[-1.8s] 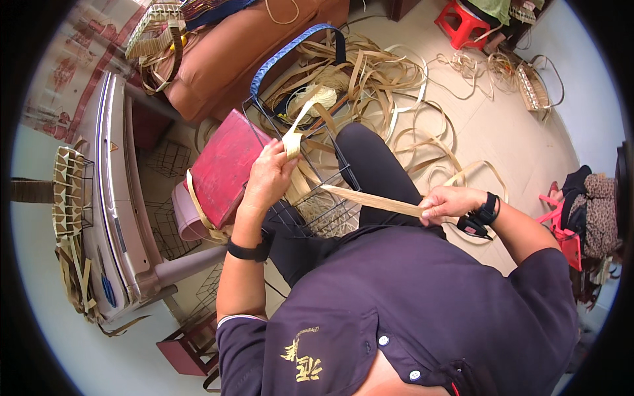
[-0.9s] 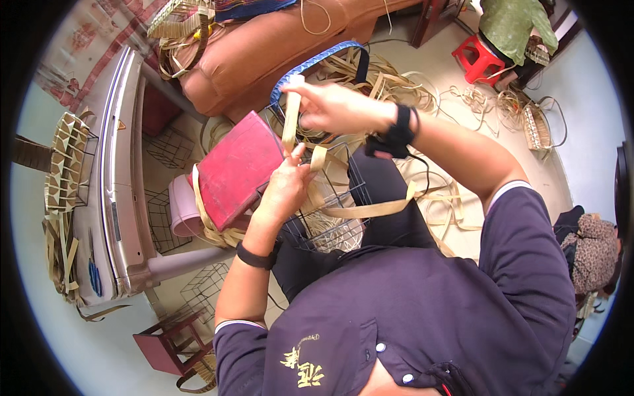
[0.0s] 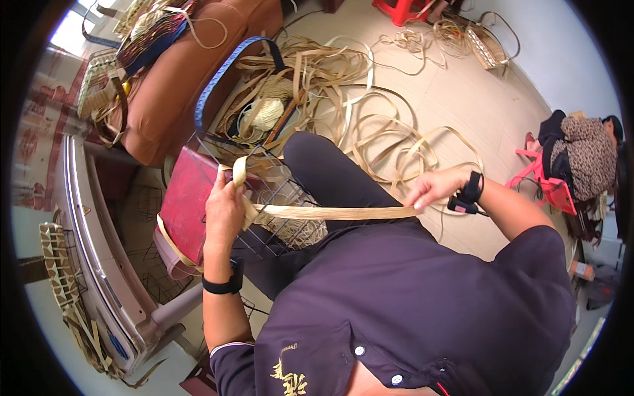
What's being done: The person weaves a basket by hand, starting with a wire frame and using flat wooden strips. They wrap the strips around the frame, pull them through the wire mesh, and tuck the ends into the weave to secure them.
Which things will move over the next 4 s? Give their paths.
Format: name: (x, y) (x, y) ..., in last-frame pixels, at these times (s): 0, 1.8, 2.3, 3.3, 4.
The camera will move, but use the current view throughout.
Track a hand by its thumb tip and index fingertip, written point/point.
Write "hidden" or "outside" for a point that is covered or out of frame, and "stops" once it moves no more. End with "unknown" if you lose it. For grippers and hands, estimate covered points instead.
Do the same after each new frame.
long flat tan weaving strip: (332, 213) (368, 113) (236, 179) (330, 217) (322, 211)
left hand: (240, 187)/(239, 179) (251, 186)/(248, 179) (245, 187)/(244, 184) (245, 180)/(244, 175) (250, 179)/(238, 177)
right hand: (407, 196)/(404, 201) (524, 56)/(516, 57) (253, 160)/(263, 147) (387, 231)/(402, 222) (389, 224)/(390, 223)

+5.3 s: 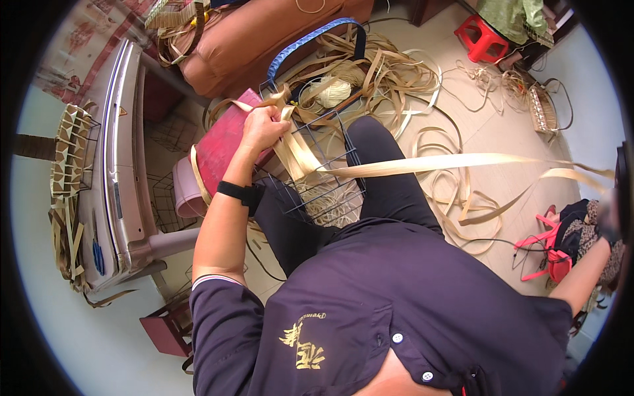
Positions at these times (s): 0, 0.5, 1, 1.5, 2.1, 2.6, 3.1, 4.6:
black wire basket frame: (315, 163) (305, 163) (309, 162) (304, 163) (308, 164) (307, 163) (313, 163) (332, 182)
long flat tan weaving strip: (436, 162) (350, 175) (429, 164) (380, 159) (366, 163) (381, 146) (292, 138) (313, 125)
left hand: (285, 125)/(277, 126) (283, 115)/(281, 119) (286, 114)/(281, 112) (287, 114)/(283, 112) (284, 116)/(282, 115) (285, 114)/(284, 113) (286, 116)/(284, 115) (325, 181)/(320, 174)
right hand: (582, 184)/(578, 189) (381, 188)/(377, 159) (543, 172)/(540, 168) (507, 144)/(510, 128) (412, 188)/(405, 150) (537, 157)/(531, 155) (405, 102)/(402, 95) (319, 67)/(308, 64)

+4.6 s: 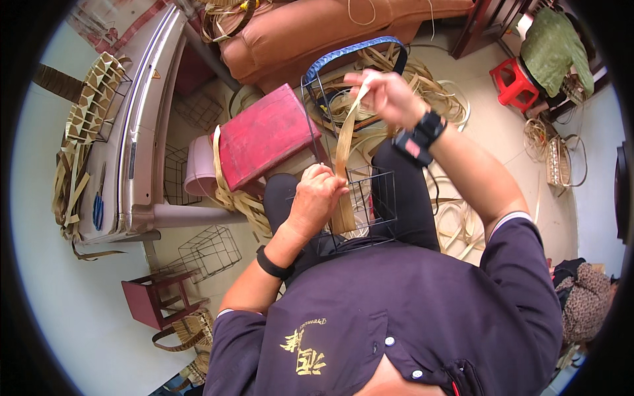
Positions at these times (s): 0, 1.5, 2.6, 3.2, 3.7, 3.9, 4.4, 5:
black wire basket frame: (352, 193) (336, 181) (342, 172) (343, 175) (343, 173) (344, 175) (342, 171) (349, 177)
long flat tan weaving strip: (346, 134) (328, 175) (333, 125) (334, 127) (358, 196) (365, 200) (365, 201) (416, 228)
left hand: (346, 190)/(343, 182) (331, 151)/(322, 153) (352, 207)/(362, 200) (351, 203)/(359, 196) (356, 181)/(349, 162) (364, 180)/(344, 144) (352, 168)/(344, 146) (341, 164)/(346, 152)
right hand: (364, 80)/(353, 74) (329, 183)/(325, 158) (380, 242)/(356, 228) (399, 241)/(376, 225) (368, 222)/(360, 204) (386, 229)/(370, 228) (402, 257)/(354, 234) (464, 247)/(380, 184)

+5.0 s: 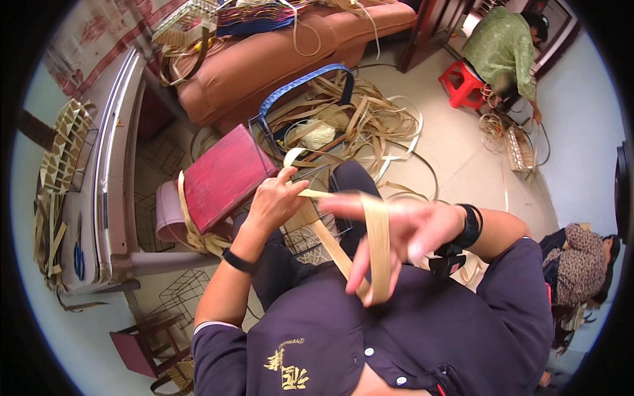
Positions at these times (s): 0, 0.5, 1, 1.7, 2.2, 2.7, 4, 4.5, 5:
long flat tan weaving strip: (376, 243) (346, 133) (332, 157) (366, 260) (358, 177) (313, 156) (322, 169) (346, 257) (410, 180)
left hand: (300, 195)/(303, 183) (296, 184)/(294, 178) (295, 179)/(292, 176) (292, 175)/(292, 168) (299, 174)/(298, 170) (289, 178)/(287, 179) (293, 174)/(295, 173) (294, 172)/(292, 172) (299, 170)/(298, 165)
right hand: (415, 251)/(331, 209) (375, 141)/(378, 125) (325, 245)/(333, 233) (435, 287)/(430, 282) (461, 89)/(458, 78) (347, 150)/(337, 144) (341, 231)/(336, 226) (415, 268)/(418, 262) (572, 125)/(570, 124)

